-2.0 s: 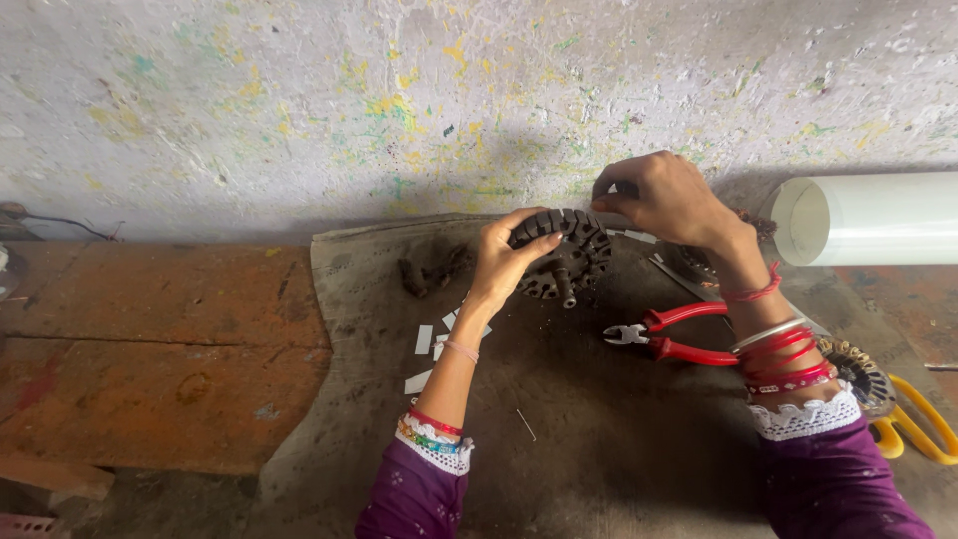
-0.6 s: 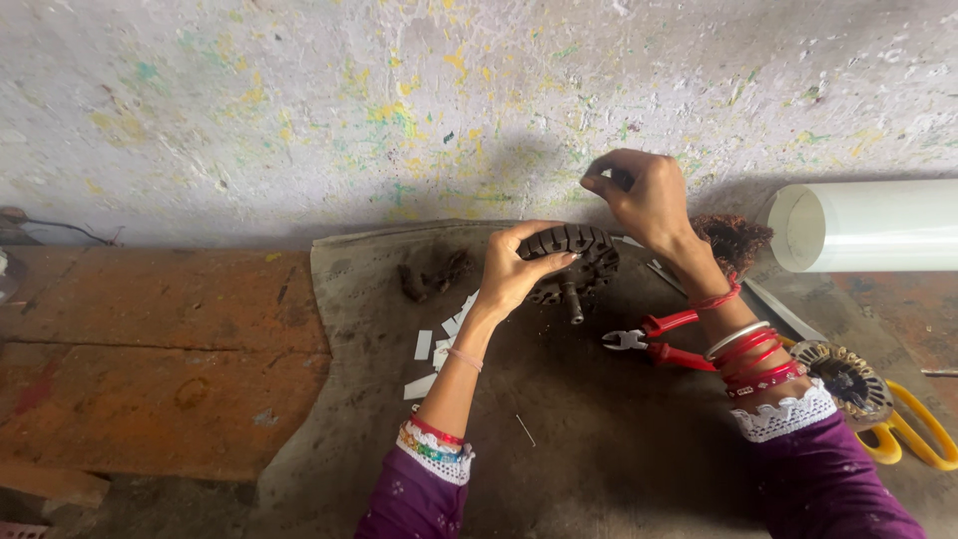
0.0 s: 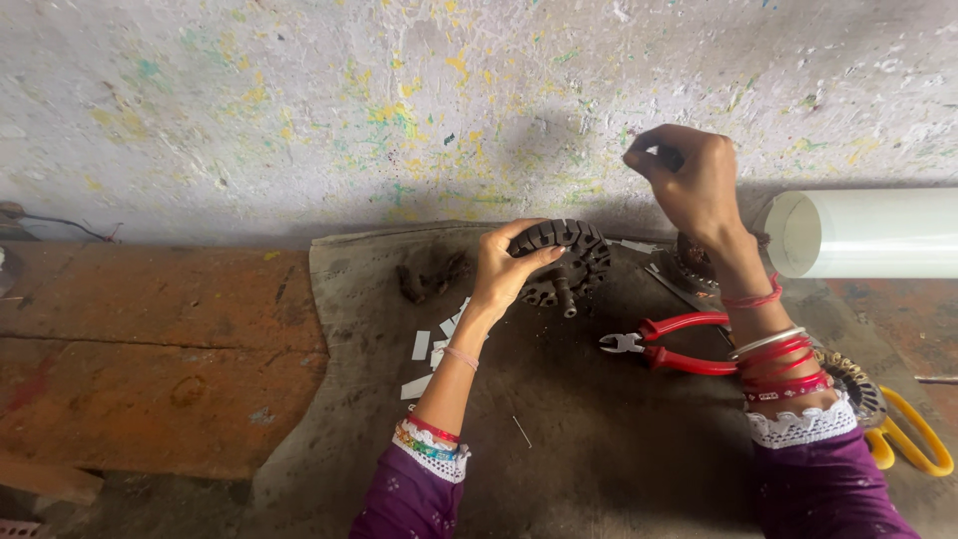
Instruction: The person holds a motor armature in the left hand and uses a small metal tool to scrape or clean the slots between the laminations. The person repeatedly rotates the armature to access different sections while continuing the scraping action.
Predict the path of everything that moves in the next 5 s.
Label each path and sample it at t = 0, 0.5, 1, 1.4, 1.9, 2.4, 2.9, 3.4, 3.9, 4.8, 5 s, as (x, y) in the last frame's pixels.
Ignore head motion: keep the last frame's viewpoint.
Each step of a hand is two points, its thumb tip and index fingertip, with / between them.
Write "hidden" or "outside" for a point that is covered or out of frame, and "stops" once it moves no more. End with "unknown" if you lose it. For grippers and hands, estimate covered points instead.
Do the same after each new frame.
right hand: (637, 157)/(640, 149) (598, 187)/(594, 186) (580, 245)/(573, 234) (579, 193)/(581, 188) (600, 174)/(601, 170) (577, 258)/(582, 232) (566, 227)/(570, 217) (592, 192)/(598, 185) (578, 196)/(579, 199) (604, 205)/(576, 204) (597, 203)/(580, 206)

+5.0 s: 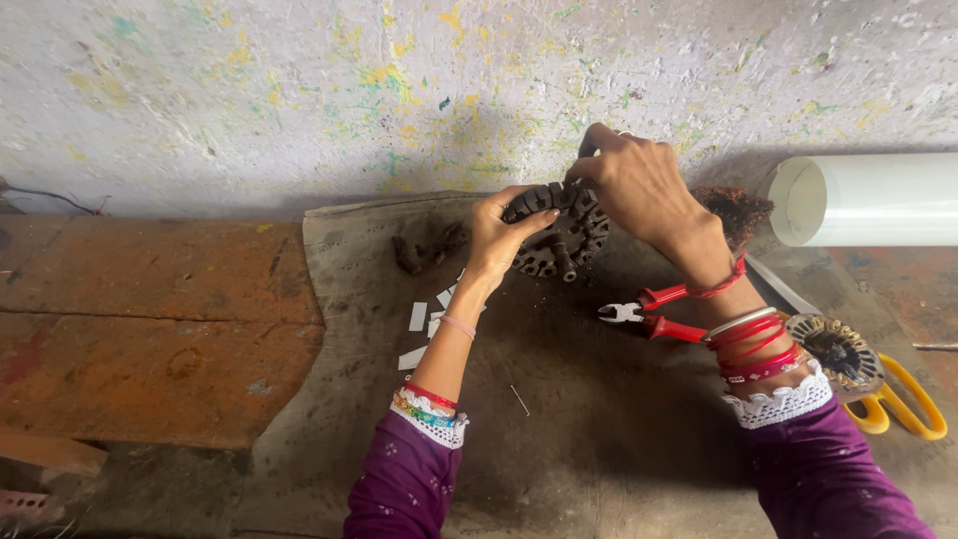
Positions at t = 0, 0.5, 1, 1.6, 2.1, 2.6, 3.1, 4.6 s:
right hand: (594, 174)/(576, 178) (597, 190)/(592, 185) (599, 213)/(590, 213) (583, 160)/(555, 141) (633, 168)/(631, 168) (611, 187)/(602, 175) (602, 187)/(589, 173) (568, 206)/(563, 196)

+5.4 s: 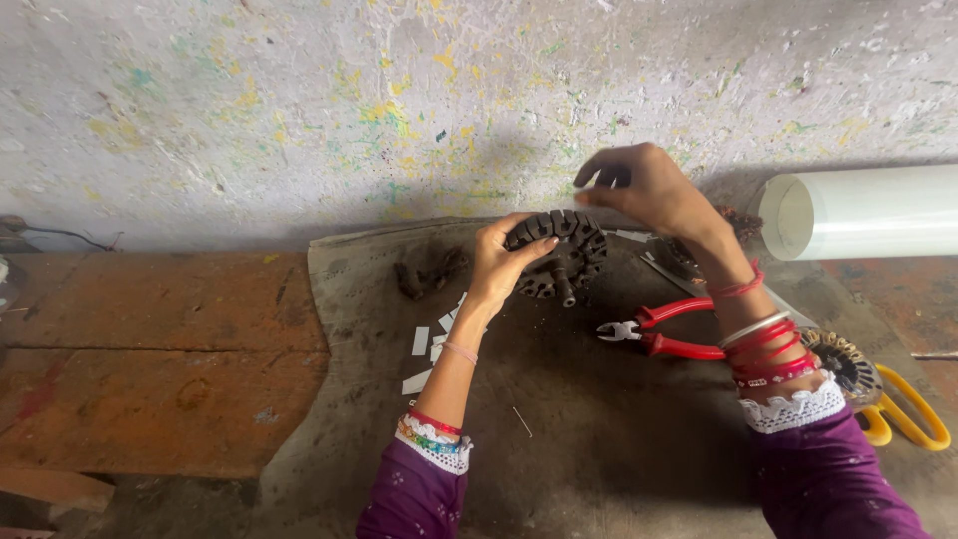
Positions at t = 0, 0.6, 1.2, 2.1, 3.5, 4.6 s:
right hand: (584, 197)/(585, 185) (563, 199)/(563, 188) (611, 154)/(606, 165) (597, 258)/(595, 249) (587, 248)/(583, 237) (567, 183)/(569, 174)

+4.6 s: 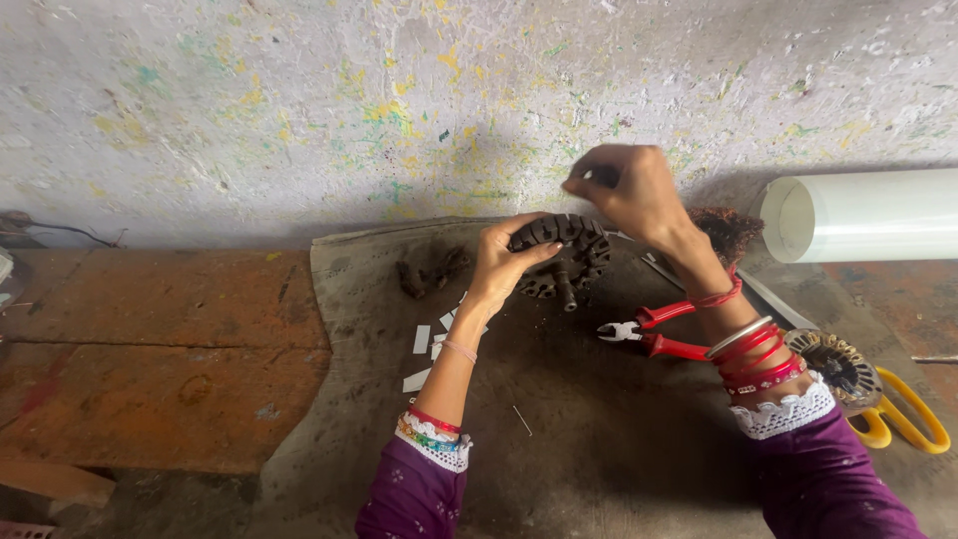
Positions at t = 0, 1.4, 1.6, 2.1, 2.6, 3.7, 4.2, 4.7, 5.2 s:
right hand: (572, 185)/(575, 177) (595, 261)/(592, 239) (568, 217)/(560, 212) (621, 193)/(630, 187) (600, 201)/(595, 190) (601, 237)/(601, 233) (574, 183)/(578, 178) (591, 172)/(590, 175) (580, 180)/(581, 181)

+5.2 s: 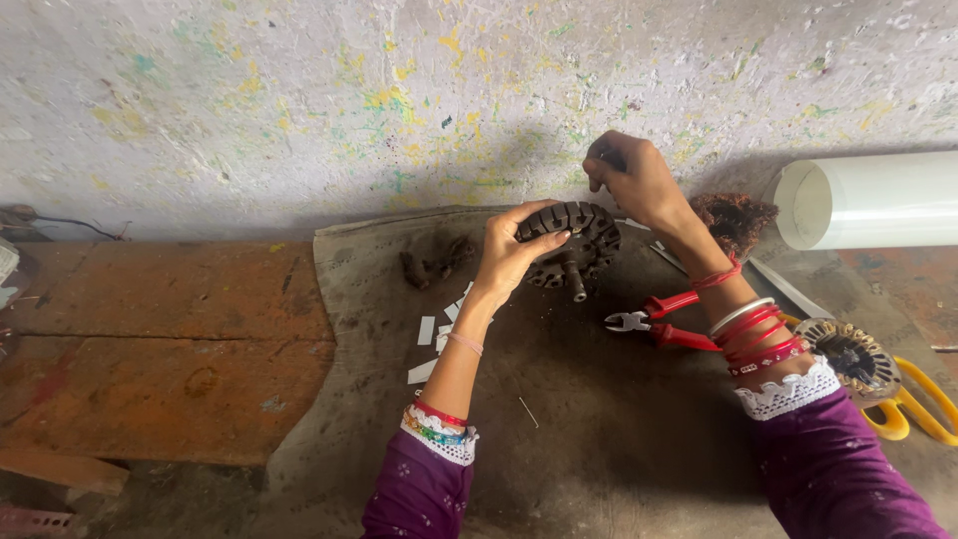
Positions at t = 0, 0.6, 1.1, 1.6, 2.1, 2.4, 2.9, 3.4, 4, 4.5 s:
right hand: (588, 165)/(590, 166) (599, 159)/(600, 158) (594, 193)/(595, 186) (609, 182)/(611, 179) (573, 217)/(567, 212) (579, 182)/(583, 176) (581, 196)/(582, 191) (589, 181)/(594, 173) (623, 133)/(629, 131) (595, 210)/(603, 199)

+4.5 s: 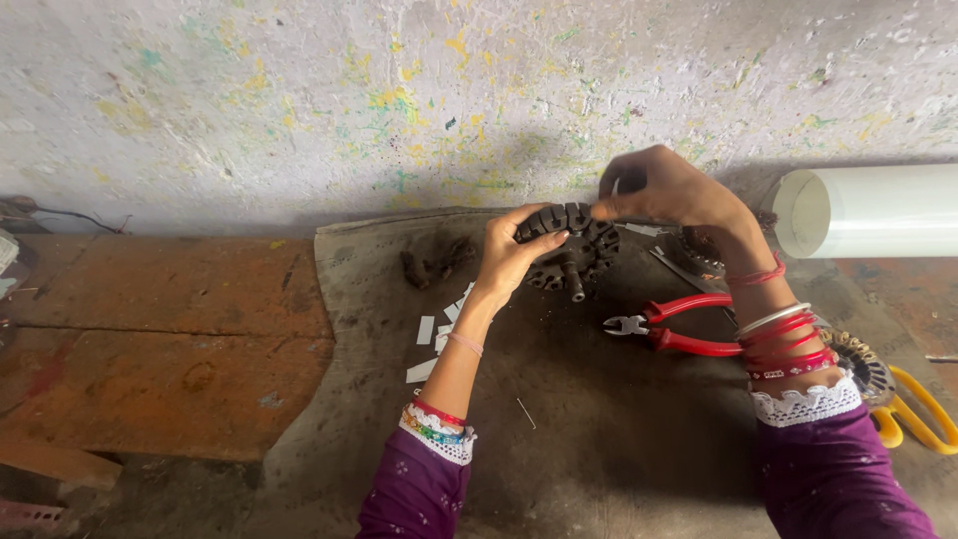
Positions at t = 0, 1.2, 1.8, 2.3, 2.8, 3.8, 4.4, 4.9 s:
right hand: (598, 213)/(606, 202) (618, 220)/(617, 210) (602, 225)/(591, 230) (597, 185)/(570, 172) (607, 191)/(611, 183) (596, 168)/(598, 186) (597, 196)/(575, 169) (603, 184)/(596, 164)

